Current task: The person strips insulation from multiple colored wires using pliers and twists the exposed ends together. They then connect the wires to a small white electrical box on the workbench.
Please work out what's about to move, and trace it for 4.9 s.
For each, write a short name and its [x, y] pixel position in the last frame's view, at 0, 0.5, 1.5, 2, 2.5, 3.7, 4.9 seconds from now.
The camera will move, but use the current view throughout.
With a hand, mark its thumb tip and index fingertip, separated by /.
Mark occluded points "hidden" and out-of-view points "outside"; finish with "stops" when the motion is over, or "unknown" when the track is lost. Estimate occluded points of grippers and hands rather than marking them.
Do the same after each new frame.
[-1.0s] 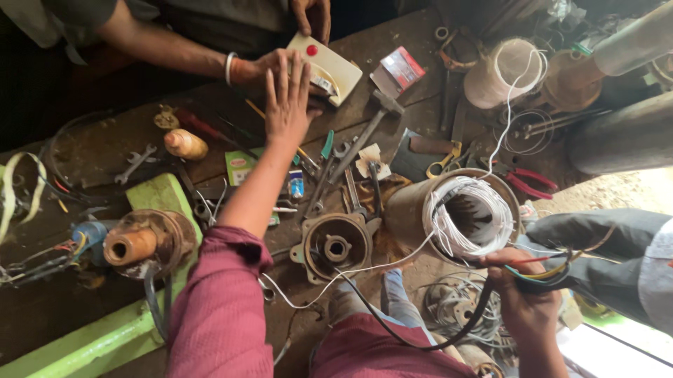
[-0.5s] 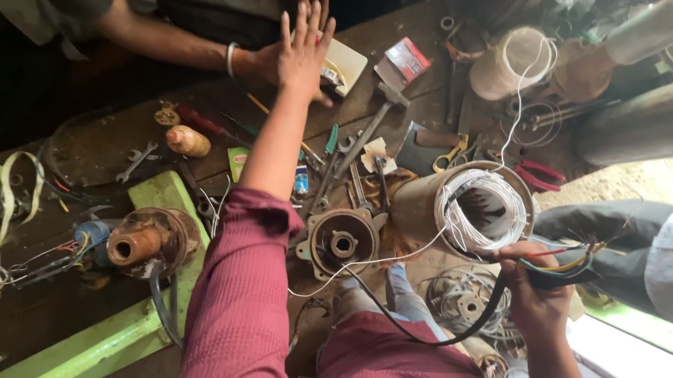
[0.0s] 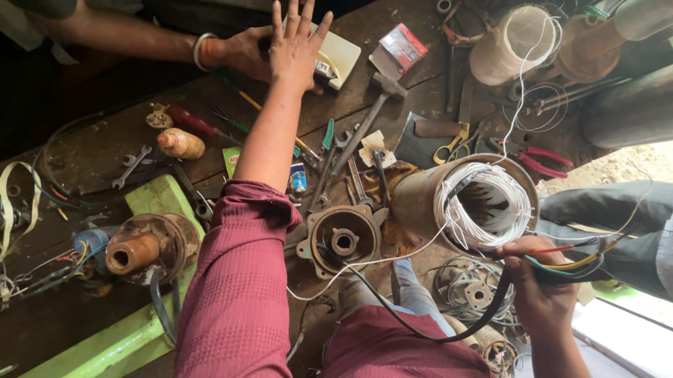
black cable with colored wire ends: [489, 313] [493, 311] [487, 325] [512, 318] [521, 322] outside outside
left hand: [318, 90]/[333, 5] [315, 85]/[330, 19] [312, 86]/[337, 23] [336, 90]/[351, 31] unknown
right hand: [511, 255]/[511, 249] [516, 259]/[516, 253] [500, 263]/[503, 256] [498, 261]/[504, 257] [508, 263]/[510, 256] [598, 343]/[584, 311] outside

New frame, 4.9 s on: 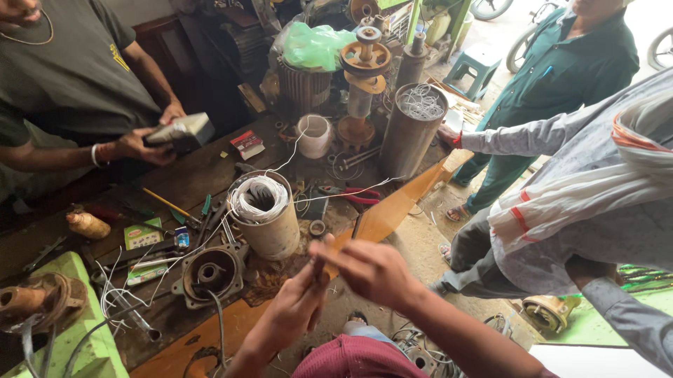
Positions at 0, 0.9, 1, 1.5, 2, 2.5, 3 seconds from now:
black cable with colored wire ends: [313, 281] [313, 259] [314, 258] [311, 246] [314, 248] [301, 256] [288, 291]
flat dark metal blade: hidden [361, 232] [366, 239] [351, 243] [337, 247] [325, 251] [321, 238]
left hand: [323, 276]/[330, 251] [324, 256]/[328, 260] [332, 260]/[333, 256] [318, 242]/[328, 234] [327, 239]/[335, 227] [300, 234]/[308, 235] [267, 246]/[272, 237]
right hand: [350, 257]/[326, 236] [345, 244]/[348, 239] [348, 245]/[351, 238] [353, 235]/[339, 216] [354, 218]/[343, 207] [315, 271]/[312, 261] [304, 261]/[300, 264]

